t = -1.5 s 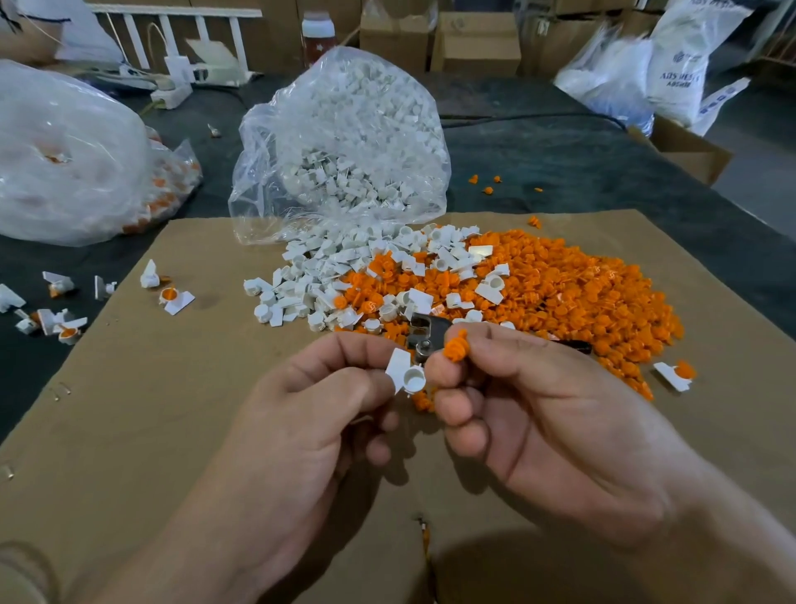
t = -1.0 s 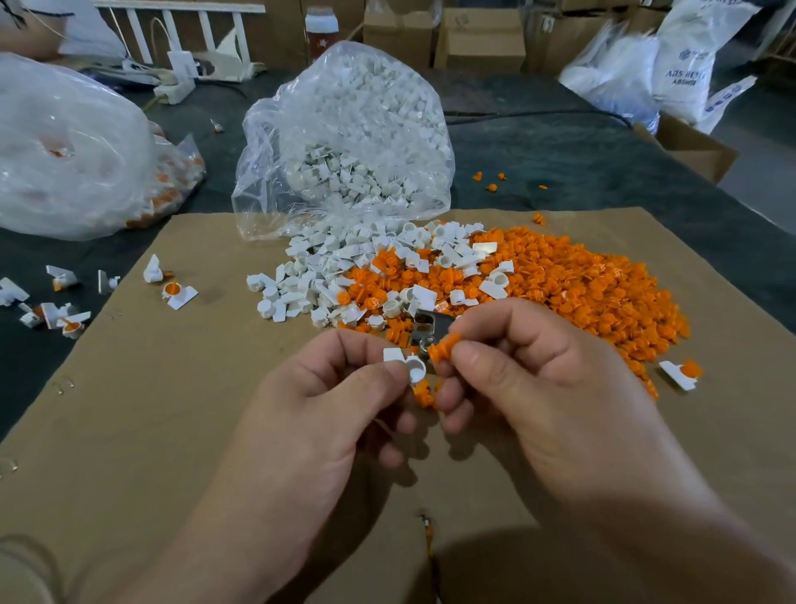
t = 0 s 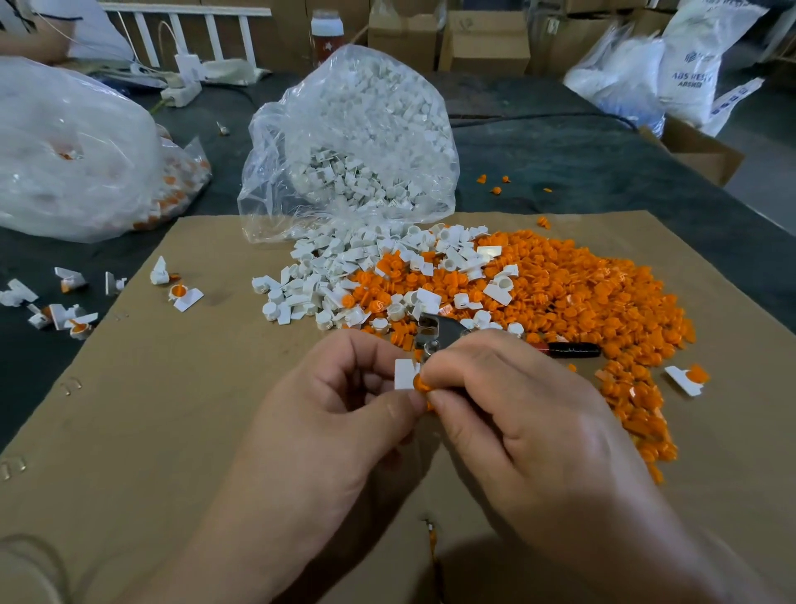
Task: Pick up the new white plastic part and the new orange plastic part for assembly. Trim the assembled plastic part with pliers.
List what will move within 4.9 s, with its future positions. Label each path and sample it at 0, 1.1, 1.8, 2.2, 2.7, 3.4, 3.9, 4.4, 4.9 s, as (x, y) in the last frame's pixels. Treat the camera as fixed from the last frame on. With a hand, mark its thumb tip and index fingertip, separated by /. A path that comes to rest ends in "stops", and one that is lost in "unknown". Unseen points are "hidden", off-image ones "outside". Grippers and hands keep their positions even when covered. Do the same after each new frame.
white plastic part: (407, 374) (419, 405) (354, 344) (355, 340) (356, 332) (366, 342) (376, 347) (364, 343) (378, 373)
orange plastic part: (422, 382) (434, 422) (365, 347) (367, 346) (369, 344) (378, 354) (389, 361) (380, 357) (390, 379)
pliers with taped red handles: (442, 333) (442, 333) (453, 352) (466, 310) (429, 352) (430, 364) (441, 375) (434, 375) (445, 360)
left hand: (429, 414)/(424, 383) (434, 435)/(443, 383) (369, 373)/(370, 353) (374, 377)/(370, 351) (368, 366)/(371, 346) (378, 369)/(379, 340) (378, 379)/(385, 350) (366, 372)/(376, 347) (375, 389)/(385, 388)
right hand: (429, 385)/(418, 383) (428, 401)/(420, 368) (471, 402)/(477, 319) (494, 361)/(491, 325) (473, 406)/(454, 361) (470, 420)/(449, 357) (456, 414)/(466, 402) (449, 409)/(486, 425) (453, 406)/(471, 337)

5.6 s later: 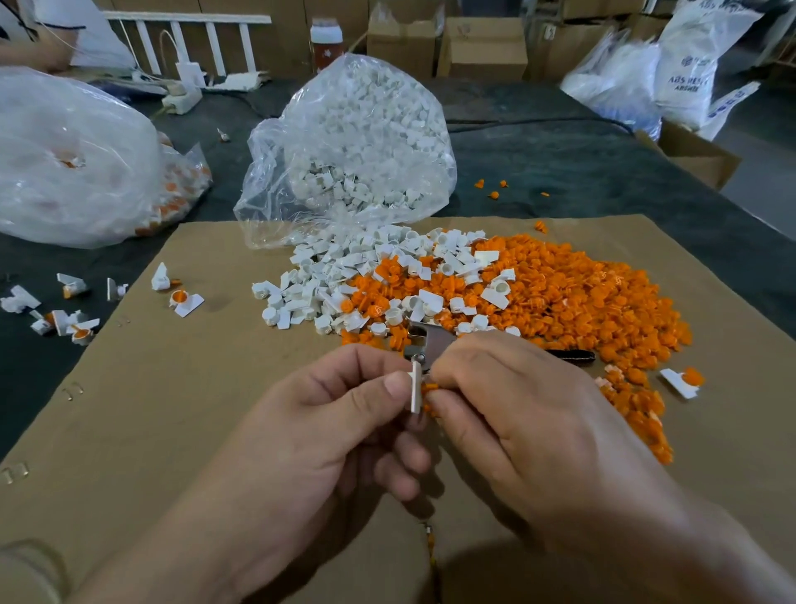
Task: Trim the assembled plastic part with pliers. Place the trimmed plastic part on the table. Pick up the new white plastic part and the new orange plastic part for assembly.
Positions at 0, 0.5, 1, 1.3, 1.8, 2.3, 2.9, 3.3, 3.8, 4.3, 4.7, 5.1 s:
white plastic part: (415, 386) (433, 403) (415, 388) (443, 411) (318, 328) (210, 291) (100, 253) stops
white plastic part: hidden hidden hidden hidden hidden hidden hidden (354, 390) (371, 400) (381, 384) (398, 379) (405, 372)
orange plastic part: hidden hidden hidden hidden hidden hidden hidden hidden (443, 391) (455, 367) (452, 361) (445, 361)
left hand: (422, 385)/(422, 394) (435, 412)/(428, 393) (410, 400)/(410, 405) (437, 412)/(429, 396) (321, 339)/(327, 350) (207, 285)/(218, 296) (296, 367)/(316, 325) (335, 388)/(361, 381) (388, 417)/(385, 398) (373, 416)/(385, 392) (401, 423)/(406, 385) (419, 396)/(426, 376)
right hand: (434, 384)/(434, 391) (431, 411)/(443, 461) (426, 387)/(433, 423) (434, 386)/(457, 462) (430, 574)/(440, 469) (426, 476)/(434, 482) (421, 421)/(417, 437) (441, 417)/(419, 427) (438, 388)/(421, 380) (456, 359)/(432, 339) (456, 354)/(434, 351) (453, 361)/(423, 352)

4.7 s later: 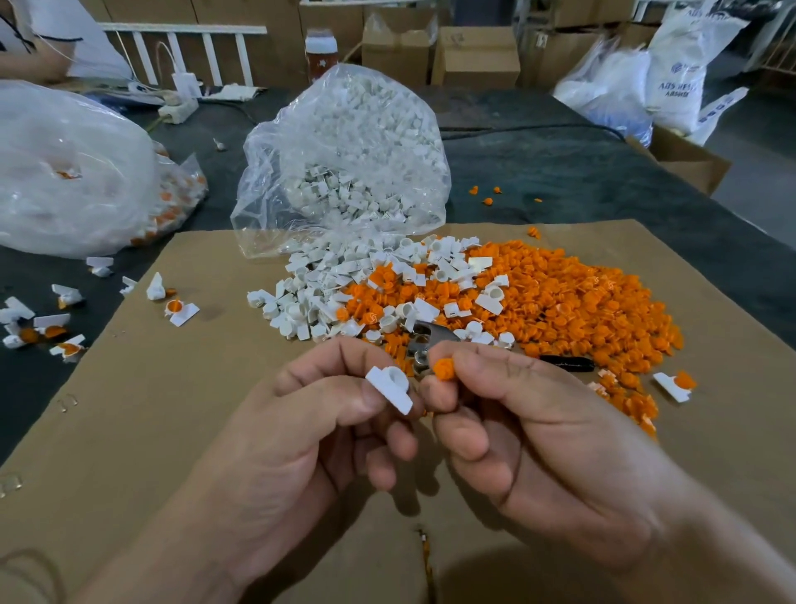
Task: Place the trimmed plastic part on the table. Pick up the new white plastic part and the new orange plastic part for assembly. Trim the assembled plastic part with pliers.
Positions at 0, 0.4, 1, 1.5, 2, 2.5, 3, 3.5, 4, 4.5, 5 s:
pliers with taped red handles: (432, 340) (432, 340) (432, 340) (432, 340) (432, 340) (432, 340) (432, 340) (441, 356) (442, 343) (409, 366) (409, 366)
white plastic part: (391, 387) (396, 381) (415, 388) (410, 391) (401, 389) (398, 389) (410, 403) (353, 364) (353, 364) (337, 346) (340, 348)
orange plastic part: (444, 369) (437, 369) (430, 397) (424, 390) (415, 395) (408, 401) (425, 425) (364, 367) (363, 367) (350, 351) (356, 355)
left hand: (393, 432)/(399, 394) (410, 405)/(418, 384) (404, 406)/(410, 397) (406, 412)/(430, 391) (408, 416)/(419, 403) (408, 410)/(409, 375) (428, 415)/(419, 399) (375, 404)/(368, 378) (368, 394)/(372, 369) (355, 380)/(347, 360) (350, 375)/(352, 356)
right hand: (448, 362)/(426, 359) (445, 368)/(415, 361) (436, 391)/(419, 399) (424, 389)/(411, 390) (414, 406)/(410, 415) (412, 402)/(405, 416) (420, 406)/(410, 386) (460, 414)/(464, 328) (470, 370)/(471, 356) (460, 426)/(441, 367) (465, 423)/(446, 368)

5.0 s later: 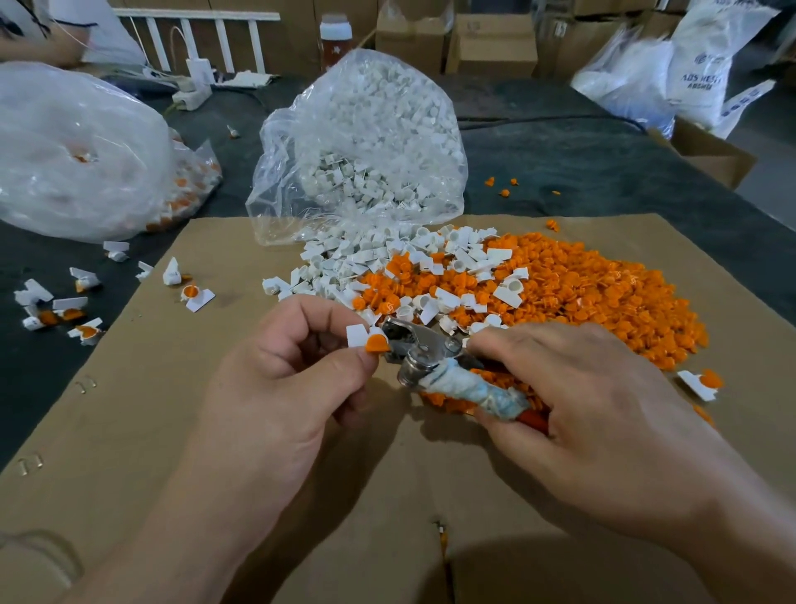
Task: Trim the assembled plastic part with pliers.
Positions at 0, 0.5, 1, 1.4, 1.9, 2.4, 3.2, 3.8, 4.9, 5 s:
pliers with taped red handles: (432, 356) (432, 353) (446, 371) (440, 370) (451, 354) (451, 336) stops
white plastic part: (361, 336) (367, 332) (384, 345) (374, 340) (390, 370) (437, 378) (443, 381) (440, 383) hidden hidden
orange plastic part: (377, 344) (382, 345) (398, 357) (386, 355) (403, 376) (450, 382) (450, 385) (451, 387) hidden hidden
left hand: (370, 363)/(373, 344) (380, 360)/(383, 344) (389, 376)/(394, 351) (384, 367)/(389, 351) (391, 390)/(398, 394) (424, 381)/(433, 377) (438, 400)/(430, 386) (433, 396)/(427, 401) unknown
right hand: (487, 416)/(467, 359) (488, 417)/(462, 348) (484, 413)/(473, 389) (478, 412)/(489, 418) (463, 407)/(480, 341) (451, 383)/(457, 397) (443, 391)/(449, 415) (439, 397)/(436, 409) (433, 413)/(437, 410) (436, 413)/(441, 406)

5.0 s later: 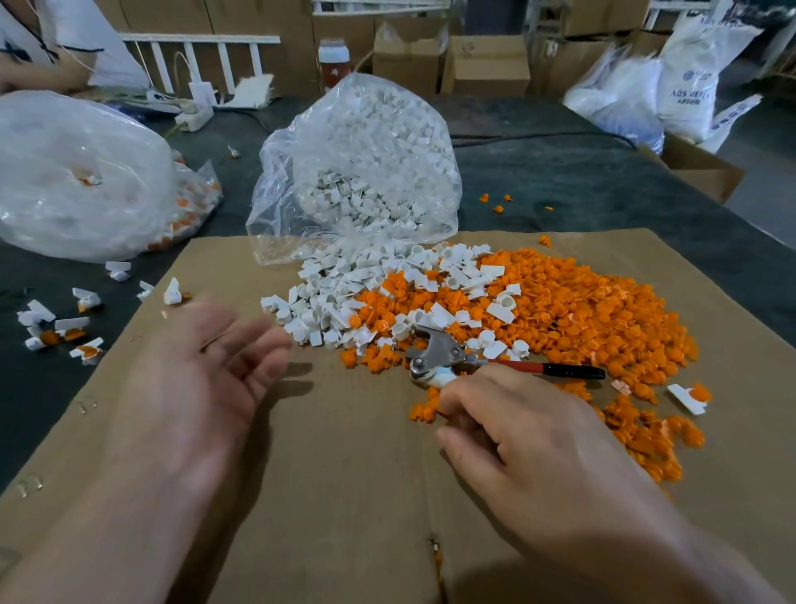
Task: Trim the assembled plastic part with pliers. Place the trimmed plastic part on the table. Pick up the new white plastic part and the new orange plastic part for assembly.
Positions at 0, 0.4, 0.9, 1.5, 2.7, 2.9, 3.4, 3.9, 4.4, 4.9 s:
white plastic part: hidden hidden (362, 401) (403, 380) (413, 377) (411, 374) (419, 377) (419, 369) (416, 374) (422, 383)
orange plastic part: hidden hidden hidden hidden (461, 384) (456, 383) (445, 387) (448, 376) (437, 384) (436, 394)
left hand: (202, 288)/(238, 300) (344, 367)/(330, 299) (357, 418)/(378, 392) (388, 398)/(402, 371) (409, 404)/(411, 376) (407, 397)/(407, 370) (417, 412)/(416, 376) (429, 411)/(412, 372) (417, 424)/(412, 373) (454, 428)/(436, 366)
right hand: (430, 430)/(434, 422) (395, 464)/(382, 384) (428, 428)/(390, 408) (417, 445)/(401, 423) (465, 381)/(446, 350) (471, 398)/(440, 362) (459, 370)/(433, 377) (463, 377)/(440, 364) (448, 386)/(434, 384) (441, 393)/(434, 400)

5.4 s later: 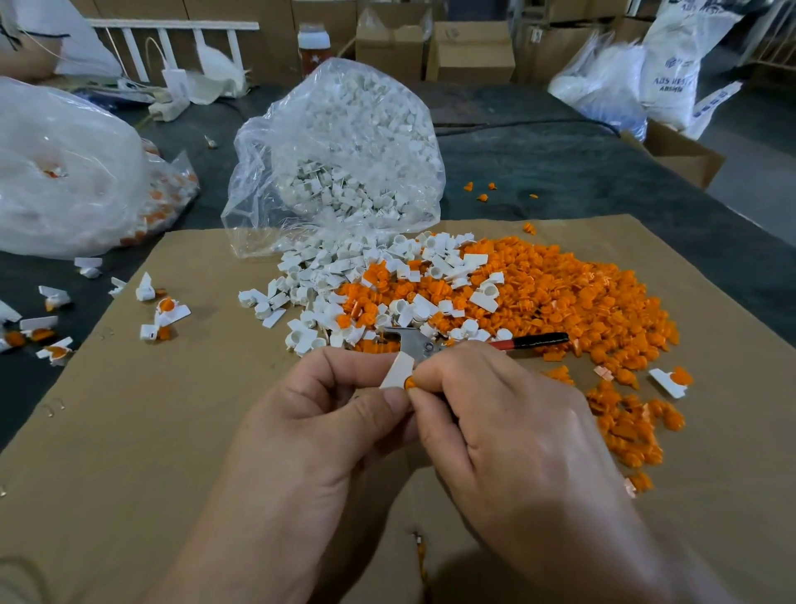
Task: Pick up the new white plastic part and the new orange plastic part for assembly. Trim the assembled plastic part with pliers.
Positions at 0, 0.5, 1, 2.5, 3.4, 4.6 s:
pliers with taped red handles: (417, 344) (417, 344) (417, 344) (417, 362) (429, 358) (401, 359)
white plastic part: (398, 371) (396, 379) (398, 385) (348, 368) (342, 365) (328, 343)
orange plastic part: (410, 384) (408, 395) (409, 402) (359, 371) (355, 368) (344, 351)
left hand: (418, 426)/(408, 384) (413, 414)/(397, 380) (417, 398)/(397, 372) (364, 400)/(365, 377) (376, 412)/(362, 372) (346, 369)/(344, 348)
right hand: (415, 379)/(417, 402) (416, 393)/(403, 368) (414, 401)/(404, 365) (470, 411)/(449, 333) (463, 431)/(462, 320) (467, 425)/(445, 353)

